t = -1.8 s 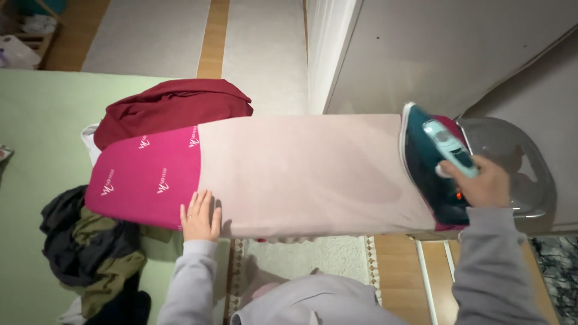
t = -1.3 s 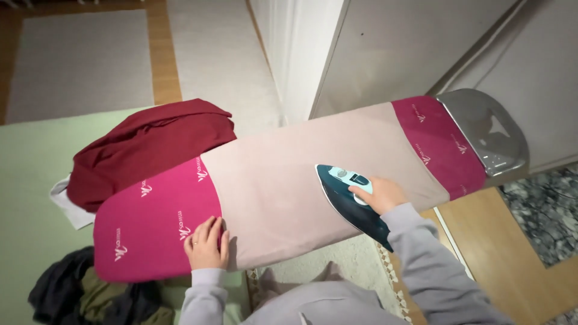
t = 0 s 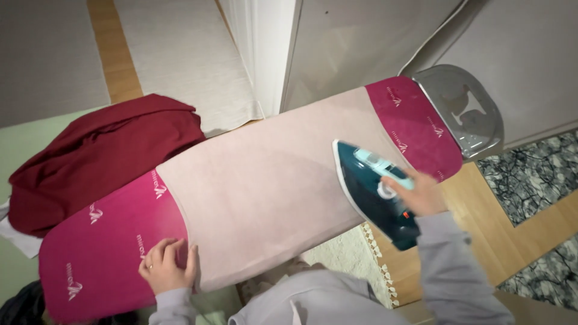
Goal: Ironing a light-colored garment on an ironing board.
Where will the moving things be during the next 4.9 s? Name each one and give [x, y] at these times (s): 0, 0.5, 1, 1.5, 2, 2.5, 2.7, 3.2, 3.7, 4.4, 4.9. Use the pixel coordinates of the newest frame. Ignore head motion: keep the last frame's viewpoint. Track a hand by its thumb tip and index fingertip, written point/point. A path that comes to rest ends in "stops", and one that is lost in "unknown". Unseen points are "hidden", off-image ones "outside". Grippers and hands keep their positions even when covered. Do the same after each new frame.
teal and white steam iron: [376, 192] [362, 177] [395, 166] [398, 164] [402, 170] [401, 172] [400, 173] [402, 176] [382, 183] [406, 174] [431, 158]
pale pink garment: [282, 185] [277, 186] [277, 183] [294, 179] stops
left hand: [194, 248]/[180, 240] [179, 254]/[173, 258] [177, 253]/[172, 257] [241, 208]/[237, 196] [385, 174]/[403, 145] [395, 178]/[403, 140] [397, 181]/[412, 117] [222, 232]/[193, 215] [216, 242]/[187, 226] [216, 241]/[187, 224] [208, 243]/[182, 229]
right hand: [382, 183]/[393, 174] [361, 174]/[375, 160] [391, 156]/[411, 144] [419, 130]/[418, 135] [432, 120]/[424, 125] [439, 116]/[424, 124] [420, 128]/[416, 132] [407, 169]/[423, 164] [383, 175]/[399, 171] [411, 160]/[427, 160] [437, 147]/[455, 142]

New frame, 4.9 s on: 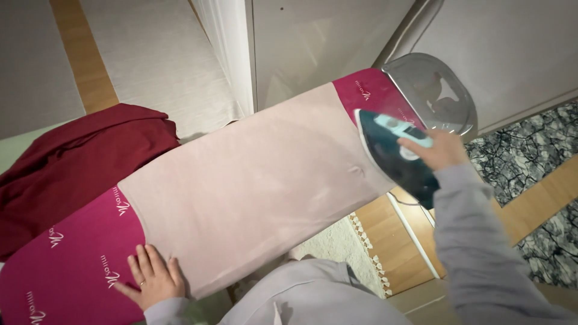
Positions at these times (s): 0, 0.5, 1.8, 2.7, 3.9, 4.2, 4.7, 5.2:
teal and white steam iron: [397, 154] [383, 151] [323, 123] [270, 147] [208, 174] [173, 176] [183, 249] [154, 208]
pale pink garment: [253, 185] [253, 185] [253, 185] [260, 197] [243, 215] [232, 219] stops
left hand: [175, 257]/[147, 245] [167, 262]/[145, 247] [169, 266]/[148, 251] [190, 300]/[184, 296] [183, 313]/[187, 311] [175, 314]/[178, 312] [169, 319]/[171, 318] [176, 314]/[179, 314]
right hand: [401, 144]/[421, 137] [380, 137]/[400, 137] [322, 125]/[335, 110] [267, 149]/[280, 133] [194, 171]/[210, 152] [155, 168]/[183, 151] [178, 265]/[188, 235] [134, 205]/[151, 181]

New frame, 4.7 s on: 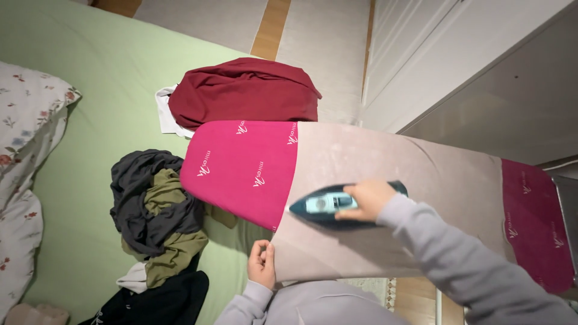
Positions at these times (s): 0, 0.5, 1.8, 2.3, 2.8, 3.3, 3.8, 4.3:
teal and white steam iron: [343, 206] [332, 160] [324, 206] [324, 143] [339, 209] [398, 210] [385, 179] [462, 261]
pale pink garment: [388, 203] [382, 204] [397, 196] [399, 200] [395, 196] [388, 199] [377, 204] [370, 196]
left hand: [271, 247]/[272, 247] [271, 247]/[271, 249] [286, 249]/[289, 244] [285, 253]/[284, 251] [283, 243]/[285, 244] [280, 243]/[280, 250] [267, 238]/[272, 242] [265, 233]/[272, 231]
right hand: [337, 215]/[348, 198] [326, 148]/[339, 139] [311, 206]/[327, 195] [320, 125]/[340, 126] [339, 203]/[351, 200] [404, 196]/[415, 199] [391, 166]/[403, 169] [479, 249]/[493, 258]

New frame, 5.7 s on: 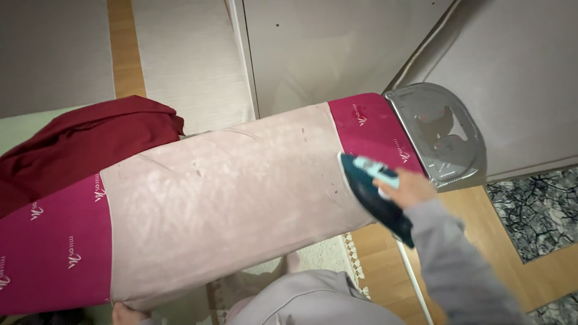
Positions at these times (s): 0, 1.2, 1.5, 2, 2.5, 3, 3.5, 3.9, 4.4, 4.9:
teal and white steam iron: [377, 194] [384, 128] [394, 132] stops
pale pink garment: [233, 200] [243, 189] [241, 197] [253, 207] [270, 230] [245, 202] [229, 197] [232, 193] [241, 198] [233, 198]
left hand: [127, 293]/[123, 294] [116, 264]/[120, 262] [120, 288]/[126, 285] outside/[138, 322] unknown
right hand: [375, 187]/[392, 182] [378, 154]/[400, 140] [371, 195]/[376, 195] [399, 232]/[396, 227] [377, 318]/[381, 317] [367, 219]/[369, 215] [353, 216]/[352, 220] [378, 215]/[380, 214] [371, 200]/[376, 199] [299, 106]/[308, 108]

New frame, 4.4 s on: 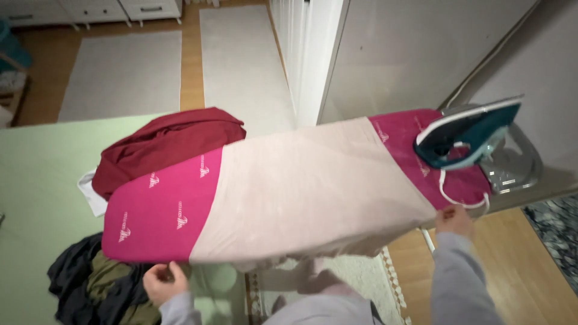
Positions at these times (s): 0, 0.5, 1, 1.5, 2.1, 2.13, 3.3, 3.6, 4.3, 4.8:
teal and white steam iron: [466, 135] [466, 135] [466, 135] [466, 135] [466, 135] [466, 135] [466, 135] [466, 135] [391, 157] [333, 210]
pale pink garment: [309, 194] [303, 193] [309, 194] [304, 192] [304, 194] [304, 193] [300, 185] stops
left hand: [180, 257]/[170, 261] [216, 153]/[201, 162] [217, 150]/[213, 151] [209, 146]/[207, 150] [213, 156]/[211, 161] [213, 157]/[210, 162] [210, 151]/[195, 141] [184, 180]/[170, 171] [194, 234]/[185, 219] [173, 228]/[170, 222]
right hand: [433, 209]/[439, 209] [368, 117]/[375, 120] [368, 126]/[377, 124] [378, 114]/[379, 117] [378, 122]/[385, 122] [378, 121]/[383, 122] [371, 126]/[383, 112] [451, 176]/[464, 184] [397, 160]/[410, 142] [326, 223]/[340, 200]

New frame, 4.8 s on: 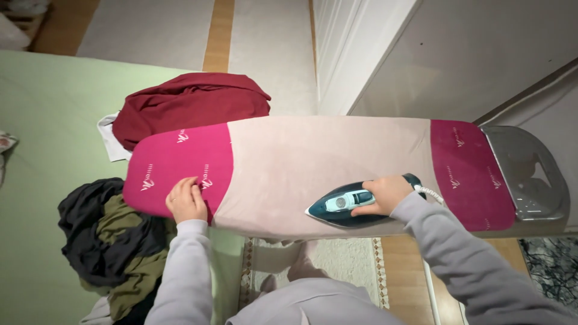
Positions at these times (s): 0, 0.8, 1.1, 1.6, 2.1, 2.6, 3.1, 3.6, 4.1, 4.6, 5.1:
teal and white steam iron: [359, 203] [279, 202] [266, 200] [282, 180] [280, 184] [284, 157] [272, 170] [270, 165] [259, 157] [257, 151] [259, 159]
pale pink garment: [325, 173] [336, 172] [337, 170] [338, 170] [337, 166] [339, 164] [333, 165] stops
left hand: [199, 188]/[197, 181] [218, 225]/[221, 227] [212, 227]/[217, 228] [209, 226]/[214, 226] [211, 227]/[215, 227] [211, 226]/[214, 227] [177, 187]/[160, 178] [186, 179]/[170, 164] [186, 179]/[172, 164] [188, 181]/[173, 165] [189, 184]/[174, 167]
right hand: [354, 215]/[371, 195] [267, 210]/[289, 190] [254, 208]/[276, 187] [269, 183]/[291, 166] [273, 194]/[288, 174] [274, 159]/[295, 146] [265, 179]/[282, 160] [265, 156]/[277, 156] [251, 135]/[264, 145] [251, 130]/[266, 144] [274, 128]/[278, 133]

